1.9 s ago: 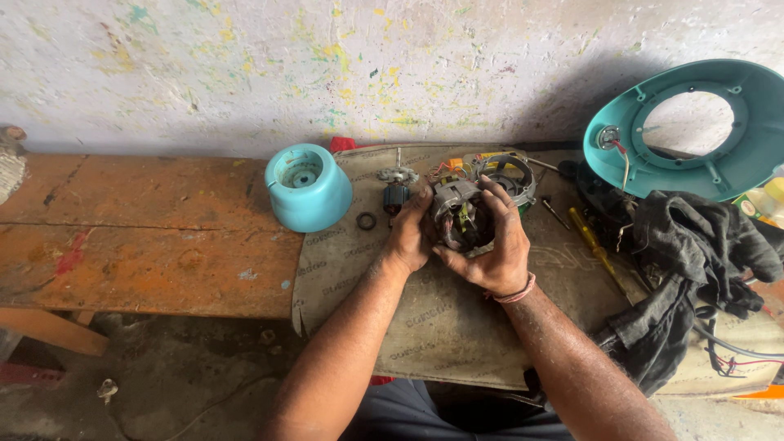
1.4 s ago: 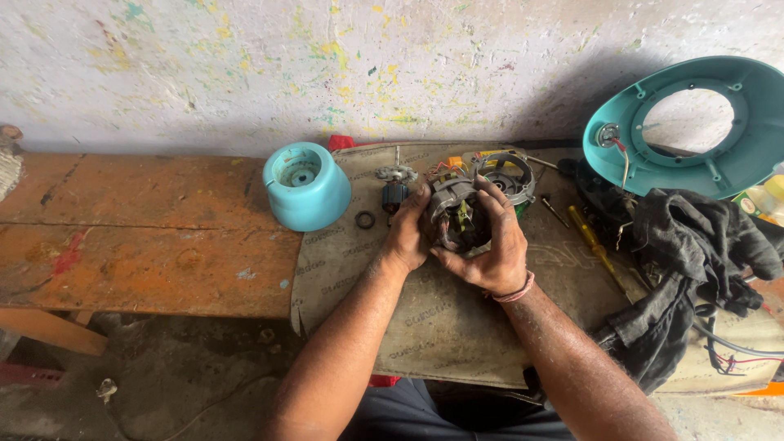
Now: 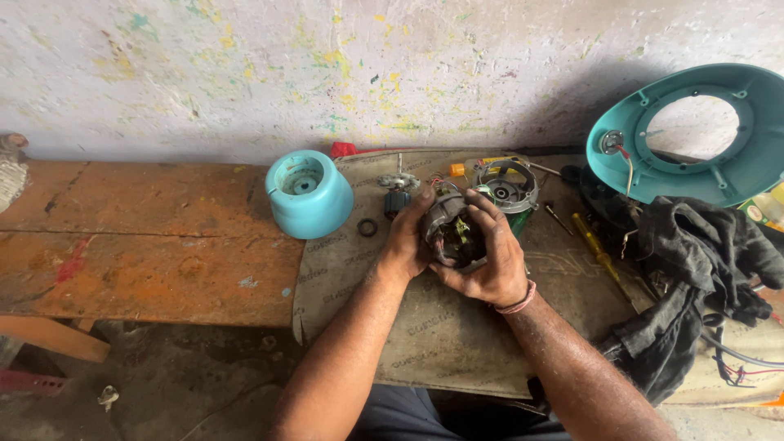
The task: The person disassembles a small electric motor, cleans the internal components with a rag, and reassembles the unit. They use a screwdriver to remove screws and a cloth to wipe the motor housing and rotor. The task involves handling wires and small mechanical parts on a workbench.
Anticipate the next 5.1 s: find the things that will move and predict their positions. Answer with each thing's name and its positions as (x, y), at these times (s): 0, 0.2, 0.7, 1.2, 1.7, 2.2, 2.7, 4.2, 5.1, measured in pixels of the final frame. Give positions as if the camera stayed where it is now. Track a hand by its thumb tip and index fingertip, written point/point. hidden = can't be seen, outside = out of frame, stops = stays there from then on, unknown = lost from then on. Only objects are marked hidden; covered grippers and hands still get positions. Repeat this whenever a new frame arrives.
left hand: (426, 189)/(453, 192) (426, 192)/(451, 191) (421, 189)/(452, 189) (419, 191)/(450, 191) (421, 192)/(451, 194) (421, 190)/(452, 192) (424, 189)/(453, 192) (418, 196)/(454, 191) (435, 221)/(449, 189)
right hand: (433, 266)/(473, 207) (434, 260)/(476, 204) (431, 261)/(475, 203) (430, 263)/(475, 204) (431, 262)/(471, 205) (432, 263)/(474, 203) (430, 264)/(474, 202) (430, 256)/(477, 198) (436, 262)/(485, 194)

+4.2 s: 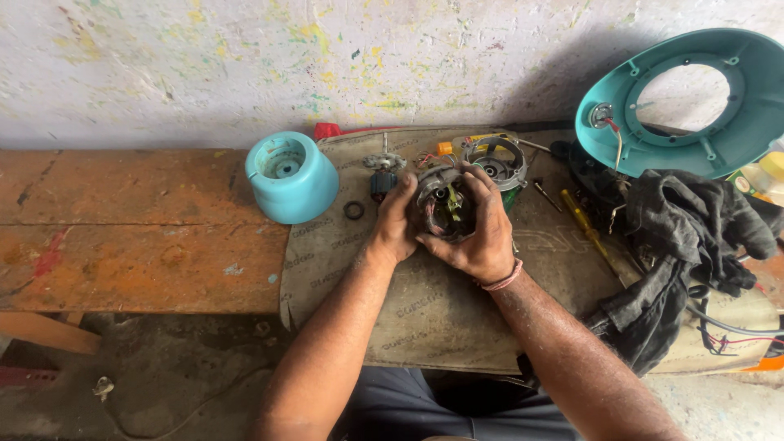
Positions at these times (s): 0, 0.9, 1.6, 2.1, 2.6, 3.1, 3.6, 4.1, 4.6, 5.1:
motor stator with wires: (445, 203) (445, 197) (428, 189) (446, 198) (459, 219) (460, 226) (472, 210) (439, 190) stops
motor rotor with shaft: (383, 180) (383, 180) (383, 180) (383, 180) (383, 180) (389, 186) (387, 140) (543, 153) (545, 239) (526, 250)
left hand: (406, 176)/(444, 170) (424, 201)/(439, 168) (395, 177)/(425, 166) (421, 194)/(435, 181) (450, 212)/(453, 182) (461, 211)/(459, 180) (456, 208)/(462, 181) (415, 187)/(428, 170) (413, 181)/(422, 163) (418, 184)/(425, 162)
right hand: (420, 238)/(467, 175) (426, 243)/(475, 171) (468, 198)/(466, 185) (487, 188)/(493, 165) (348, 140)/(393, 134) (356, 166)/(391, 157) (371, 102)/(395, 97) (605, 141)/(588, 125) (578, 240)/(593, 230) (544, 265)/(569, 237)

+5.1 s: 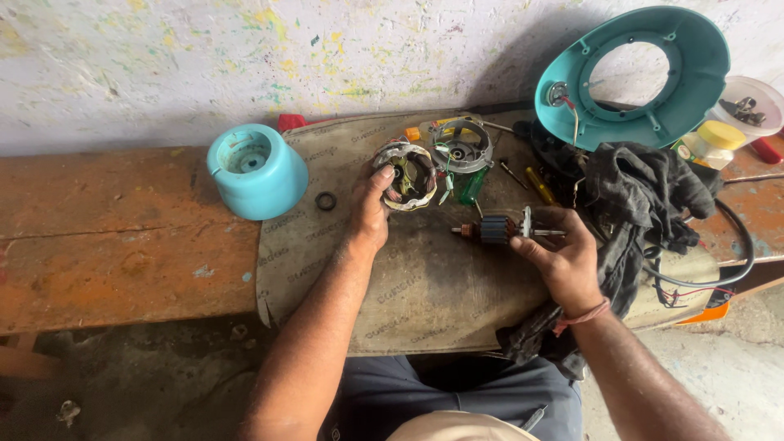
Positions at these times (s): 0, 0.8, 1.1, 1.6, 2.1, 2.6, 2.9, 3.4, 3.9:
motor stator with wires: (405, 175) (408, 180) (396, 183) (371, 157) (391, 183) (398, 185) (404, 186) (401, 186) (386, 189)
left hand: (387, 171)/(392, 149) (399, 185)/(392, 146) (385, 190)/(380, 147) (365, 170)/(347, 119) (411, 198)/(364, 145) (417, 197)/(370, 145) (427, 198)/(375, 145) (423, 190)/(372, 136) (449, 267)/(443, 255)
right hand: (514, 242)/(535, 214) (516, 271)/(538, 205) (519, 266)/(534, 211) (513, 265)/(537, 210) (515, 264)/(537, 213) (515, 264)/(537, 210) (512, 267)/(537, 208) (515, 268)/(537, 204) (508, 256)/(519, 201)

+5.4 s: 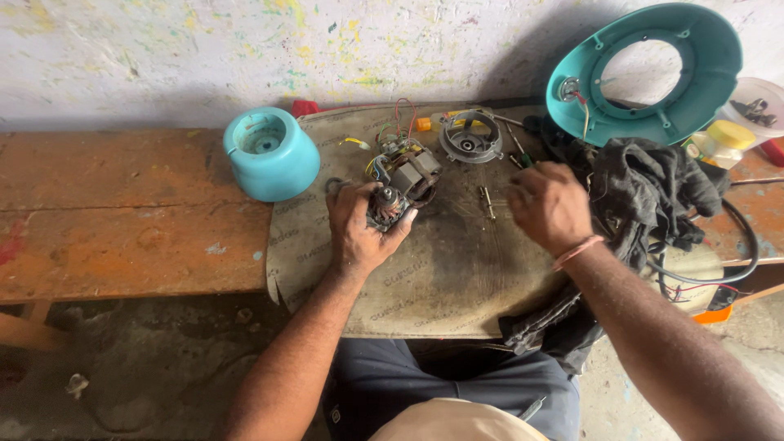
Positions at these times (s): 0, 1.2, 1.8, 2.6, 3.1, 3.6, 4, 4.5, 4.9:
motor rotor with shaft: (385, 206) (441, 216) (440, 216) (443, 221) (440, 221) (446, 218) (449, 224) (450, 219) (445, 223)
dark grey rag: (642, 206) (573, 278) (534, 295) (516, 304) (507, 303) (524, 287) (511, 306) (521, 287) (512, 301)
green-handled screwdriver: (523, 158) (546, 169) stops
left hand: (412, 214)/(379, 190) (454, 229)/(439, 186) (455, 225)/(439, 190) (458, 231)/(440, 197) (453, 230)/(438, 195) (459, 229)/(442, 193) (463, 237)/(449, 199) stops
right hand: (508, 195)/(514, 181) (609, 192)/(600, 187) (496, 219)/(474, 205) (482, 223)/(474, 216) (476, 211)/(472, 206) (552, 213)/(545, 191) (499, 237)/(486, 228) (536, 177)/(537, 170) (474, 238)/(461, 216)

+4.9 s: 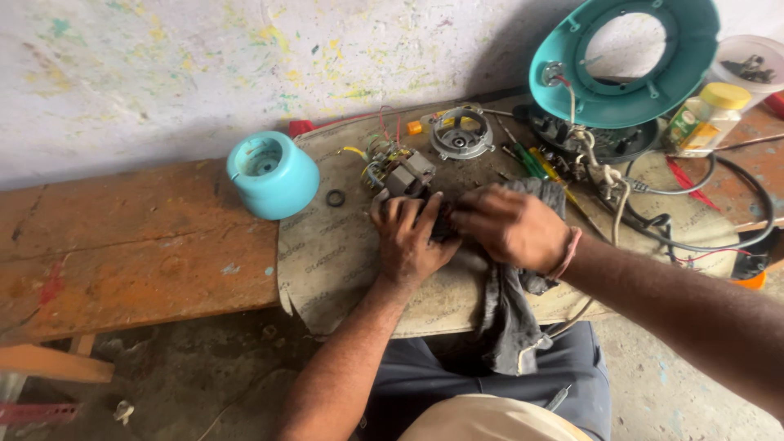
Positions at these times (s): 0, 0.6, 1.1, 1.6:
motor rotor with shaft: (441, 219) (430, 209) stops
dark grey rag: (512, 288) (674, 197) (661, 139) (661, 139)
left hand: (458, 233)/(438, 195) (452, 215)/(418, 185) stops
right hand: (467, 230)/(451, 211) (744, 80)/(745, 79) (500, 189)/(491, 179) (497, 188)/(487, 175)

